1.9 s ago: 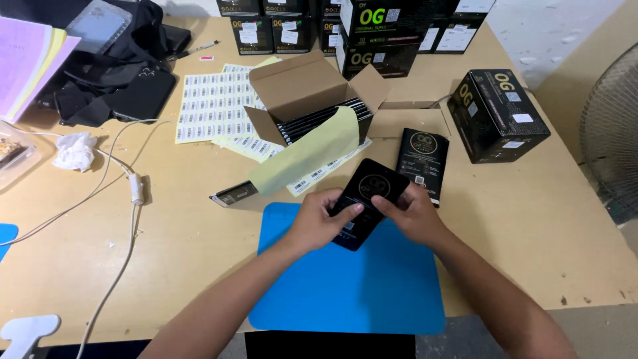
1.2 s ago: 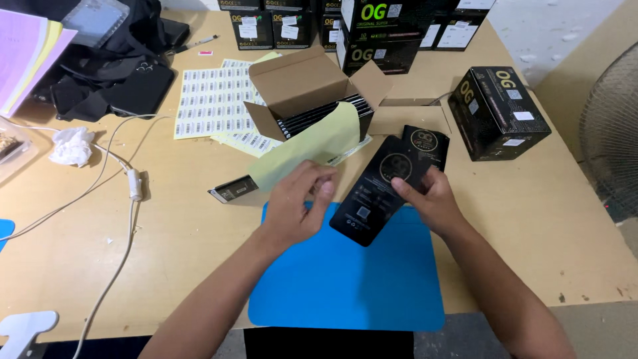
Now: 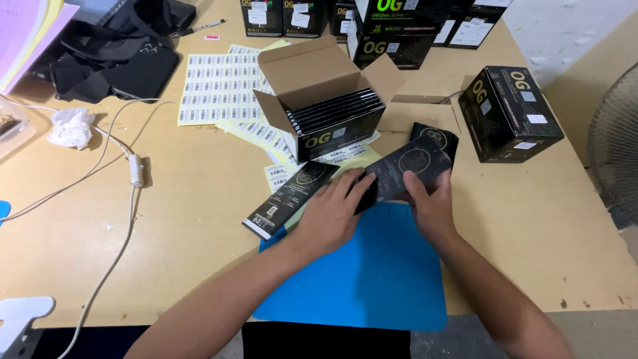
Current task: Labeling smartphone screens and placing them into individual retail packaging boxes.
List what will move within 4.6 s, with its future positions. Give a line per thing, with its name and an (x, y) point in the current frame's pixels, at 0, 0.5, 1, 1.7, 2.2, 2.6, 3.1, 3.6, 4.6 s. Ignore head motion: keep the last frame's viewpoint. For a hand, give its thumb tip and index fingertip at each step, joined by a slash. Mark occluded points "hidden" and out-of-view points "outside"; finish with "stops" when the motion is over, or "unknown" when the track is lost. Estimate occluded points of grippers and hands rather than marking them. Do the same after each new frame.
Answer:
phone screen with orange flex cable: (401, 174) (336, 141) (329, 122) (325, 128) (325, 126) (335, 135) stops
black OG screen sleeve: (291, 198) (276, 207) stops
yellow barcode label sheet: (324, 184) (335, 204) (333, 203) (341, 205) (347, 203) (367, 224) (360, 228) stops
left hand: (362, 208)/(373, 173) (327, 161)/(339, 154) (323, 178)/(329, 128) (321, 173)/(318, 134) (320, 173)/(320, 136) (330, 180)/(339, 145) stops
right hand: (406, 174)/(421, 153) (369, 200)/(366, 190) (353, 214)/(354, 208) (370, 221)/(370, 216) (368, 229)/(373, 228) (384, 220)/(387, 221) (350, 209)/(358, 177) (348, 210)/(359, 193) (349, 207)/(357, 199)

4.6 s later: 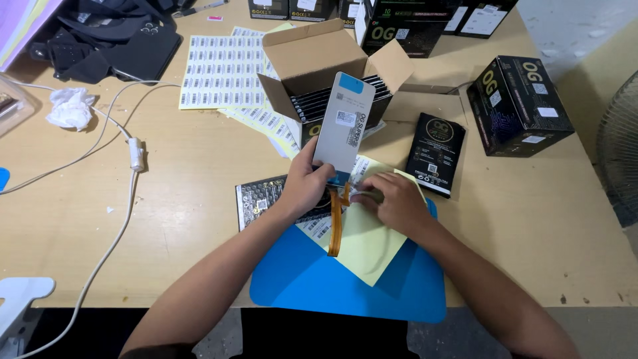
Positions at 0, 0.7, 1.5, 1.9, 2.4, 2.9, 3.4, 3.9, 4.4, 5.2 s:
phone screen with orange flex cable: (343, 129) (374, 152) (386, 158) (383, 159) (386, 170) (387, 163) (379, 158) (395, 163) (409, 156) (379, 155)
black OG screen sleeve: (281, 199) (281, 199) (281, 199) (281, 199) (281, 199) (281, 199) (281, 199) (320, 200) (321, 184) (325, 180)
yellow barcode label sheet: (364, 219) (385, 229) stops
left hand: (333, 173)/(341, 140) (355, 195)/(370, 167) (361, 201)/(373, 174) (363, 200)/(374, 172) (364, 212)/(378, 183) (331, 216)/(371, 162) (359, 185)/(364, 156) (362, 217)/(357, 156) (345, 209)/(342, 156) (361, 198)/(349, 136)
right hand: (352, 199)/(361, 191) (385, 173)/(388, 174) (384, 163)/(408, 147) (388, 164)/(396, 155) (381, 179)/(397, 155) (405, 154)/(401, 148) (399, 160)/(393, 147) (397, 158)/(422, 141) (418, 151)/(466, 139) (409, 154)/(414, 142)

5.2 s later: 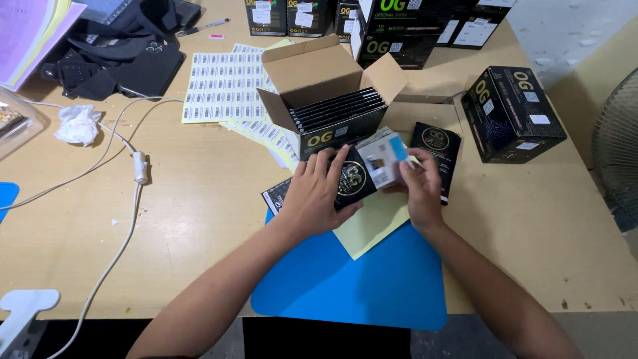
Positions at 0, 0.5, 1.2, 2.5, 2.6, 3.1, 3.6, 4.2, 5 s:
black OG screen sleeve: (321, 187) (340, 185) (349, 81) hidden hidden hidden hidden hidden hidden
yellow barcode label sheet: (364, 207) (364, 207) (364, 207) (332, 225) (327, 222) (324, 227) (326, 228) (319, 209) (326, 207)
left hand: (359, 205)/(346, 146) (324, 183)/(325, 159) (324, 95)/(334, 67) (324, 194)/(340, 177) (323, 191)/(339, 175) (332, 192)/(346, 172) (334, 188)/(345, 171) (301, 197)/(304, 173) (295, 188)/(296, 167)
right hand: (406, 161)/(410, 150) (384, 174)/(386, 162) (369, 202)/(361, 185) (352, 208)/(351, 188) (348, 209)/(350, 187) (349, 212)/(352, 190) (349, 213)/(349, 186) (353, 208)/(351, 186) (362, 211)/(362, 187)

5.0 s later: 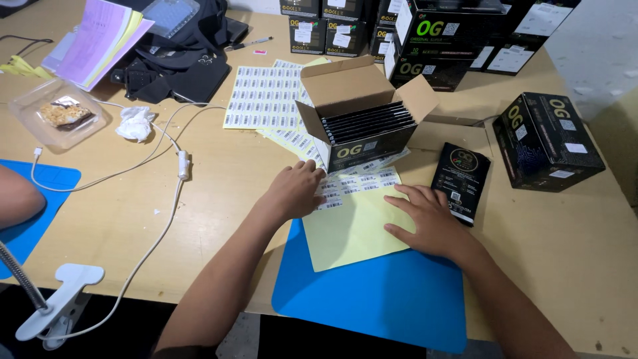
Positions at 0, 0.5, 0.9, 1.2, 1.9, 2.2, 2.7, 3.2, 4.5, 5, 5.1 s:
yellow barcode label sheet: (354, 215) (352, 216) (351, 211) (351, 209) (357, 197) (355, 205) (355, 207) (356, 205) (366, 182) stops
black OG screen sleeve: (460, 182) (460, 182) (460, 182) (460, 182) (456, 183) (458, 183) (459, 181) (464, 162) (365, 209) (360, 208) (356, 222)
phone screen with orange flex cable: hidden hidden hidden hidden hidden hidden hidden hidden hidden (470, 165) (484, 164)
left hand: (322, 197)/(325, 177) (318, 195)/(324, 174) (319, 191)/(327, 177) (319, 189)/(325, 176) (346, 193)/(342, 183) (375, 228)/(373, 204) (371, 226)/(372, 200) (369, 221)/(374, 198) (383, 231)/(393, 178) (384, 220)/(373, 177) (380, 228)/(372, 199)
right hand: (386, 225)/(387, 202) (383, 227)/(387, 201) (380, 219)/(383, 196) (381, 214)/(382, 193) (448, 175)/(465, 154) (454, 179)/(486, 188) (457, 185)/(483, 186) (467, 165)/(475, 159) (418, 211)/(413, 206) (532, 162)/(522, 159) (546, 163)/(537, 157)

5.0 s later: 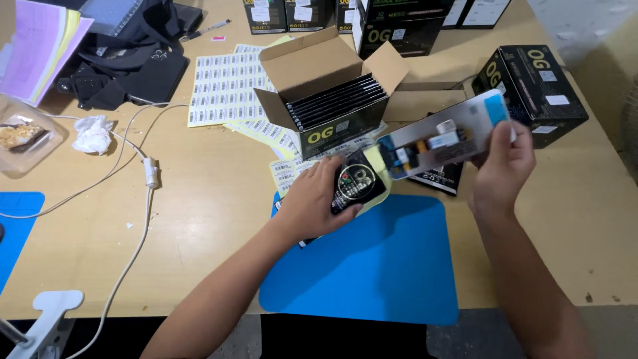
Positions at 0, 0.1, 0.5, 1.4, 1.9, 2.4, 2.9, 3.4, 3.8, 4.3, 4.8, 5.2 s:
black OG screen sleeve: (334, 197) (334, 212) (306, 184) stops
phone screen with orange flex cable: (445, 136) (459, 132) (393, 188) (383, 141) (378, 143) (391, 137) (435, 107) (429, 108) (428, 109) (430, 110) (419, 118) (395, 134)
left hand: (362, 206)/(346, 162) (360, 214)/(349, 185) (364, 212)/(372, 192) (364, 199)/(376, 202) (359, 199)/(366, 215) (366, 205)/(371, 199) (368, 210)/(372, 183) (378, 245)/(388, 231) (379, 248)/(386, 232) (377, 248)/(381, 238) (375, 246)/(377, 242) (361, 237)/(374, 214)
right hand: (507, 125)/(498, 122) (522, 124)/(513, 118) (432, 151)/(423, 152) (395, 174)/(383, 173) (394, 177)/(381, 170) (393, 186)/(385, 175) (436, 149)/(430, 136) (438, 137)/(431, 138) (439, 137)/(431, 135) (441, 147)/(429, 137) (436, 147)/(425, 144) (404, 170)/(400, 162)

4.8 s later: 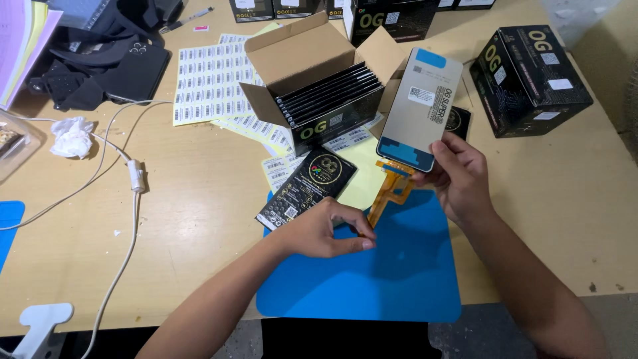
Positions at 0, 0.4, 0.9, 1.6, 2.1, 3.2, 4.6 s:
phone screen with orange flex cable: (420, 110) (393, 127) (363, 156) (371, 164) (352, 146) (335, 107) (340, 115)
clear printed protective film: hidden hidden hidden hidden (352, 146) (356, 178) (358, 166)
left hand: (375, 248)/(377, 243) (361, 243)/(374, 217) (358, 202)/(372, 192) (352, 198)/(367, 192) (304, 153)/(306, 139) (306, 160)/(299, 139) (311, 170)/(307, 137)
right hand: (437, 140)/(426, 137) (404, 165)/(399, 156) (387, 175)/(372, 177) (385, 195)/(378, 185) (405, 163)/(409, 153) (413, 181)/(413, 181) (412, 170)/(412, 169)

